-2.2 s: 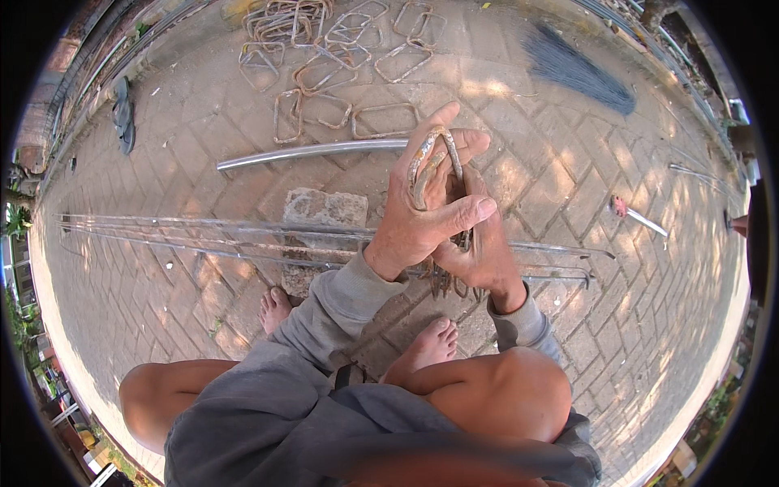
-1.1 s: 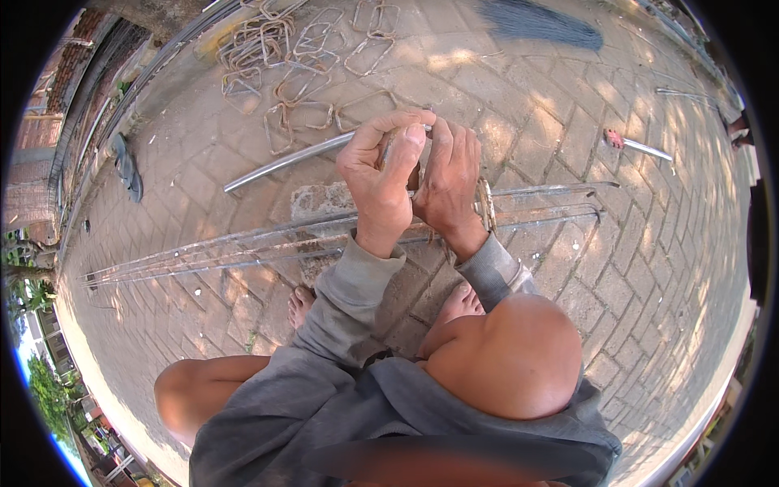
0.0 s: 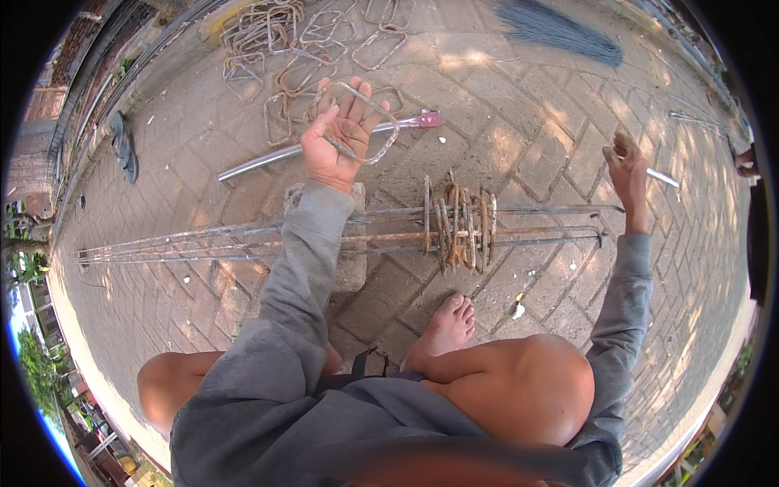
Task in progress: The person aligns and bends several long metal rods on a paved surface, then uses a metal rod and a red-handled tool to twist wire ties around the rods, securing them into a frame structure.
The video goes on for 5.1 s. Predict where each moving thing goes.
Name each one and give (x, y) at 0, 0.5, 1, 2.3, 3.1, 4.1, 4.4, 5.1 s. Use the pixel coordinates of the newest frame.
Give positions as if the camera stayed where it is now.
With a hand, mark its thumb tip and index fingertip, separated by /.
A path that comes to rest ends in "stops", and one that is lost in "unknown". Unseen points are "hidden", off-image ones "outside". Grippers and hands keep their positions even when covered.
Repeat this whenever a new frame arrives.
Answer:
rectangular rebar stirrup: (358, 123) (371, 95) (263, 149) (451, 111) (623, 53) (221, 11) (193, 22) outside
long red-headed rebar bender: (324, 142) (324, 142) (345, 132) (376, 99) (294, 13) (245, 31) (257, 22) outside
left hand: (334, 107)/(331, 80) (359, 81)/(360, 57) (233, 125)/(243, 119) (339, 109)/(360, 84) outside outside outside outside
right hand: (605, 149)/(614, 133) (519, 123)/(513, 97) (414, 128)/(412, 122) (503, 77)/(498, 102) (659, 32)/(668, 37) unknown

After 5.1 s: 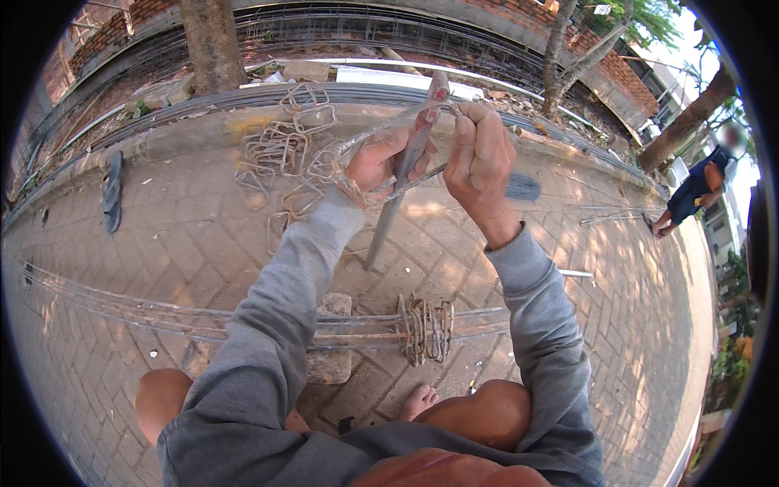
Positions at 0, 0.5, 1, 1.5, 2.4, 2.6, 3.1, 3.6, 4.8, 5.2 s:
rectangular rebar stirrup: (392, 158) (384, 137) (392, 193) (439, 173) (424, 172) (439, 180) (439, 166) (440, 132) (405, 130) (393, 131)
long red-headed rebar bender: (407, 170) (402, 164) (397, 179) (416, 182) (413, 183) (412, 183) (411, 177) (401, 175) (388, 173) (388, 181)
left hand: (400, 126)/(430, 147) (352, 110)/(403, 126) (407, 139)/(427, 117) (426, 124)/(460, 129) (420, 129)/(453, 124) (426, 129)/(452, 124) (436, 128)/(448, 120) (429, 115)/(420, 81) (383, 137)/(393, 81) (406, 164)/(391, 82)
right hand: (458, 118)/(458, 110) (453, 119)/(454, 109) (435, 155)/(442, 137) (469, 145)/(476, 137) (451, 139)/(465, 126) (455, 131)/(465, 115) (453, 154)/(472, 113) (428, 157)/(450, 133) (386, 173)/(404, 169) (386, 194)/(401, 176)

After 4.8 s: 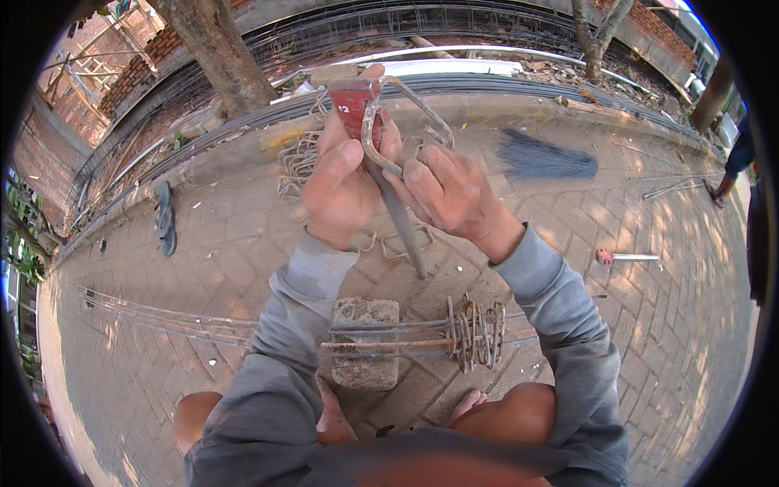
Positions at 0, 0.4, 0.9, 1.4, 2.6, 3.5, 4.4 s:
rectangular rebar stirrup: (407, 127) (387, 133) (346, 145) (399, 145) (409, 121) (391, 135) (373, 143)
long red-headed rebar bender: (383, 183) (389, 190) (376, 196) (414, 188) (400, 162) (402, 160) (384, 183)
left hand: (358, 148)/(376, 77) (401, 170)/(376, 78) (327, 180)/(329, 79) (377, 168)/(414, 84) (366, 89)/(395, 72) (372, 83)/(404, 92) (384, 152)/(389, 123)
right hand: (397, 177)/(412, 171) (398, 202)/(407, 181) (555, 210)/(555, 203) (436, 156)/(444, 144) (438, 130)/(457, 146) (412, 151)/(411, 169) (374, 184)/(386, 193)

